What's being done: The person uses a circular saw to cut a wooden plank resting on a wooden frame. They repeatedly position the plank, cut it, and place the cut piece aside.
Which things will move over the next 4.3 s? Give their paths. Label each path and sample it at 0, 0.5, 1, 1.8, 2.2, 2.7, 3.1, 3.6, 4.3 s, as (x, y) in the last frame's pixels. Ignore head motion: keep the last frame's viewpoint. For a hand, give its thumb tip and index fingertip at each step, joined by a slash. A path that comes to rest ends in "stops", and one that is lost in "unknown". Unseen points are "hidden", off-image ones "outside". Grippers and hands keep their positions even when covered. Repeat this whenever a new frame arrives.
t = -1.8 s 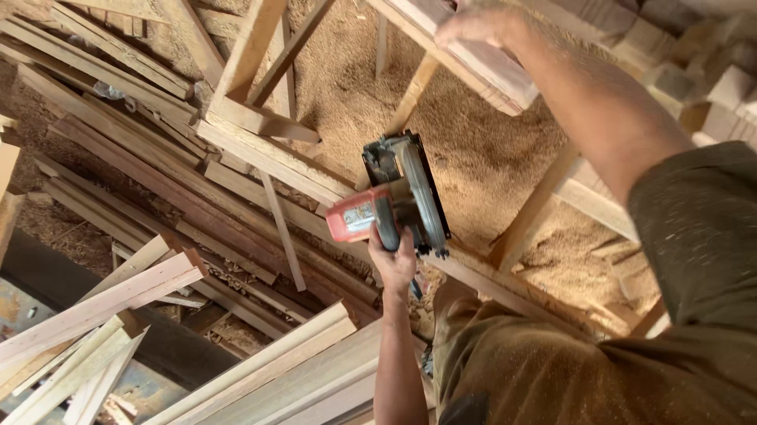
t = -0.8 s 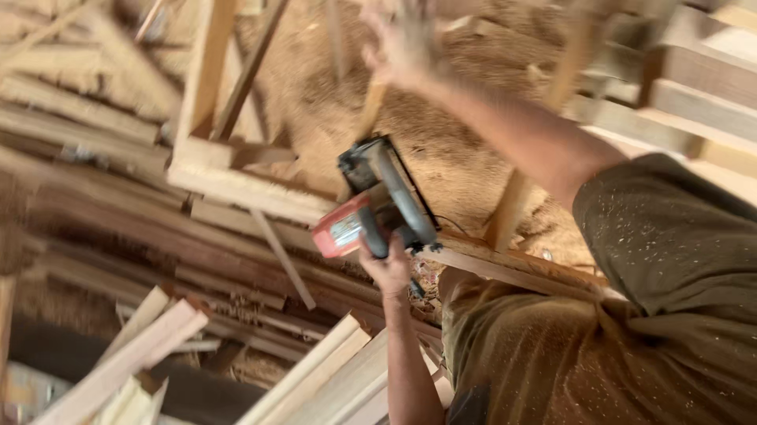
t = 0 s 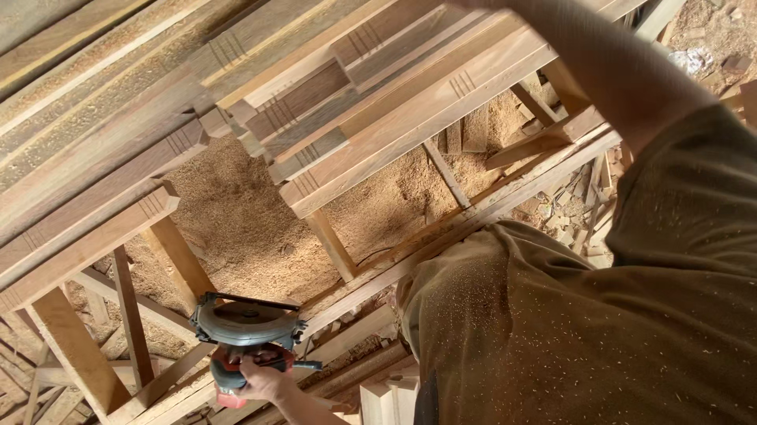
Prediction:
red and gray circular saw: (246, 340) (249, 338) (241, 334) (239, 330) (244, 334) (255, 302) (254, 299) (252, 295) (242, 284)
grooved wooden plank with wavy grain: hidden hidden (403, 24) (359, 216) (358, 215) (365, 215) stops
left hand: (247, 357)/(219, 351) (241, 355)/(224, 359) (239, 350)/(224, 345) (245, 344)/(231, 343) (240, 344)/(227, 337) (254, 317)/(246, 308) (250, 315)/(236, 304) (249, 312)/(234, 301) (237, 304)/(219, 290)

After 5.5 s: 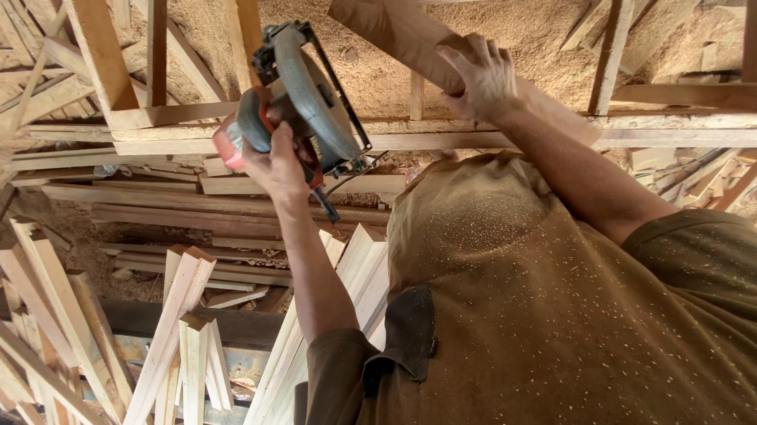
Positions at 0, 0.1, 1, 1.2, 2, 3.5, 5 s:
red and gray circular saw: (296, 112) (303, 102) (311, 75) (308, 73) (292, 75) (312, 105) (334, 103)
grooved wooden plank with wavy grain: (464, 66) (468, 65) (471, 69) (470, 70) (470, 61) (492, 58) (483, 87)
left hand: (282, 131)/(265, 102) (288, 121)/(275, 95) (294, 93)/(283, 65) (290, 87)/(281, 61) (272, 91)/(249, 60) (299, 125)/(281, 94) (316, 117)/(301, 94)
right hand: (450, 97)/(443, 50) (451, 92)/(441, 45) (449, 97)/(439, 54) (448, 97)/(437, 56) (462, 98)/(440, 33) (474, 88)/(491, 26) (461, 110)/(477, 60)

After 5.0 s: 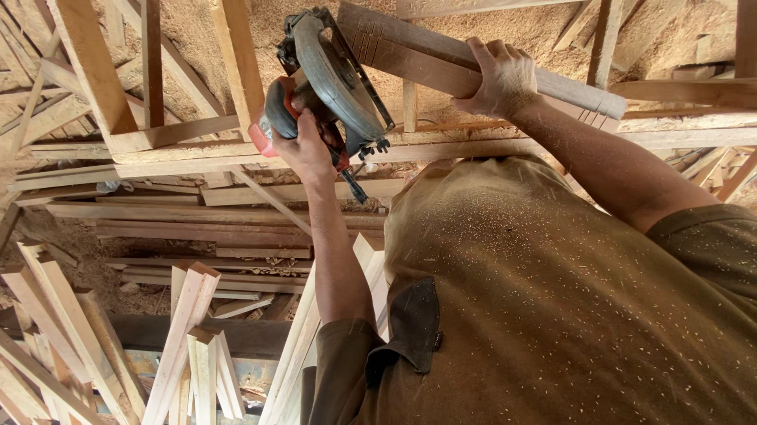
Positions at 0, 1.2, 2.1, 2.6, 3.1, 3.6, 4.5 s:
red and gray circular saw: (322, 94) (281, 108) (316, 94) (318, 95) (281, 58) (260, 126) (225, 120)
grooved wooden plank with wavy grain: (479, 71) (473, 49) (475, 46) (478, 55) (480, 48) (480, 52) (402, 22)
left hand: (304, 111)/(286, 87) (259, 126)/(239, 99) (300, 111)/(286, 86) (299, 110)/(281, 86) (262, 68)/(254, 59) (246, 136)/(232, 120) (237, 141)/(226, 127)
right hand: (457, 97)/(471, 43) (467, 51)/outside (448, 80)/(450, 34) (453, 91)/(453, 48) (454, 87)/(452, 39) (459, 85)/(459, 40) (432, 76)/outside

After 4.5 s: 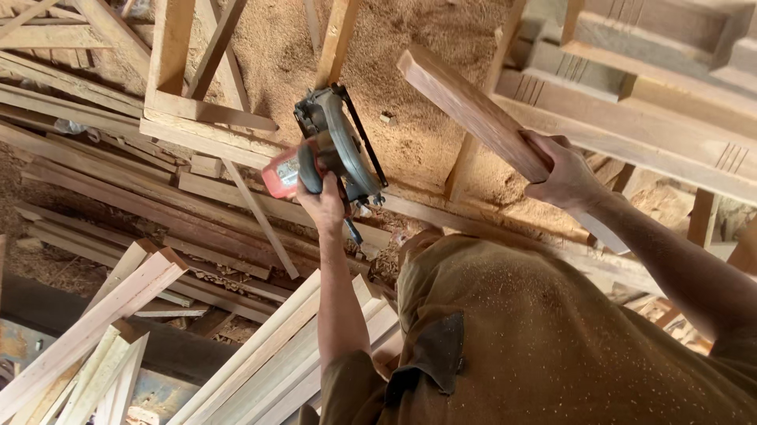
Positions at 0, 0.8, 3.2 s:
red and gray circular saw: (326, 151) (333, 160) (350, 154)
left hand: (329, 173)/(322, 156) (327, 178)/(315, 156) (356, 184)/(348, 172)
right hand: (524, 192)/(526, 129) (492, 132)/(498, 129) (372, 28)/outside

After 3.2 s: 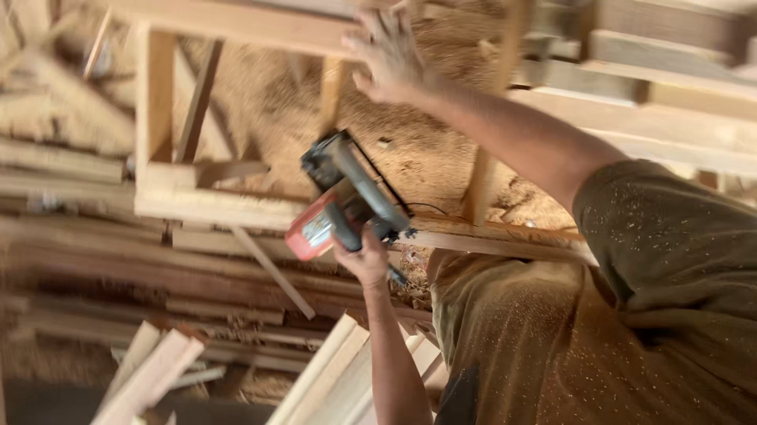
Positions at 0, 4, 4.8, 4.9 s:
red and gray circular saw: (351, 198) (384, 212) (385, 206) (389, 207)
left hand: (364, 228)/(352, 217) (379, 229)/(354, 210) stops

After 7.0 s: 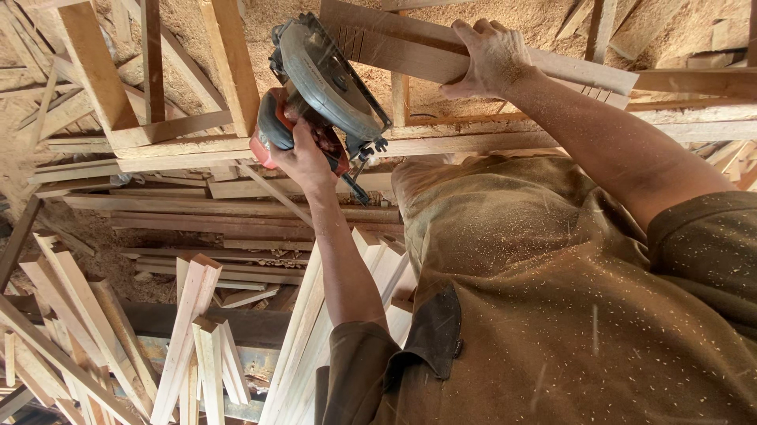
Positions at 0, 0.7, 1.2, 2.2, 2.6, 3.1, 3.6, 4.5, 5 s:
red and gray circular saw: (319, 100) (307, 86) (289, 97) (327, 119) (327, 115) (322, 109) (305, 89) (256, 123) (260, 113)
grooved wooden plank with straight grain: (475, 57) (475, 55) (470, 60) (480, 45) (477, 50) (476, 52) (478, 56) (494, 43) (489, 35)
left hand: (299, 123)/(277, 97) (286, 106)/(263, 81) (270, 118)/(254, 96) (310, 139)/(288, 115) (308, 136)/(288, 113) (302, 132)/(279, 108) (282, 106)/(272, 91) (243, 140)/(225, 126) (257, 136)/(240, 124)
right hand: (447, 92)/(457, 30) (446, 92)/(456, 30) (468, 85)/(438, 30) (449, 83)/(450, 38) (447, 85)/(446, 42) (447, 86)/(444, 44) (448, 88)/(446, 46) (489, 71)/(469, 32) (482, 72)/(456, 11)

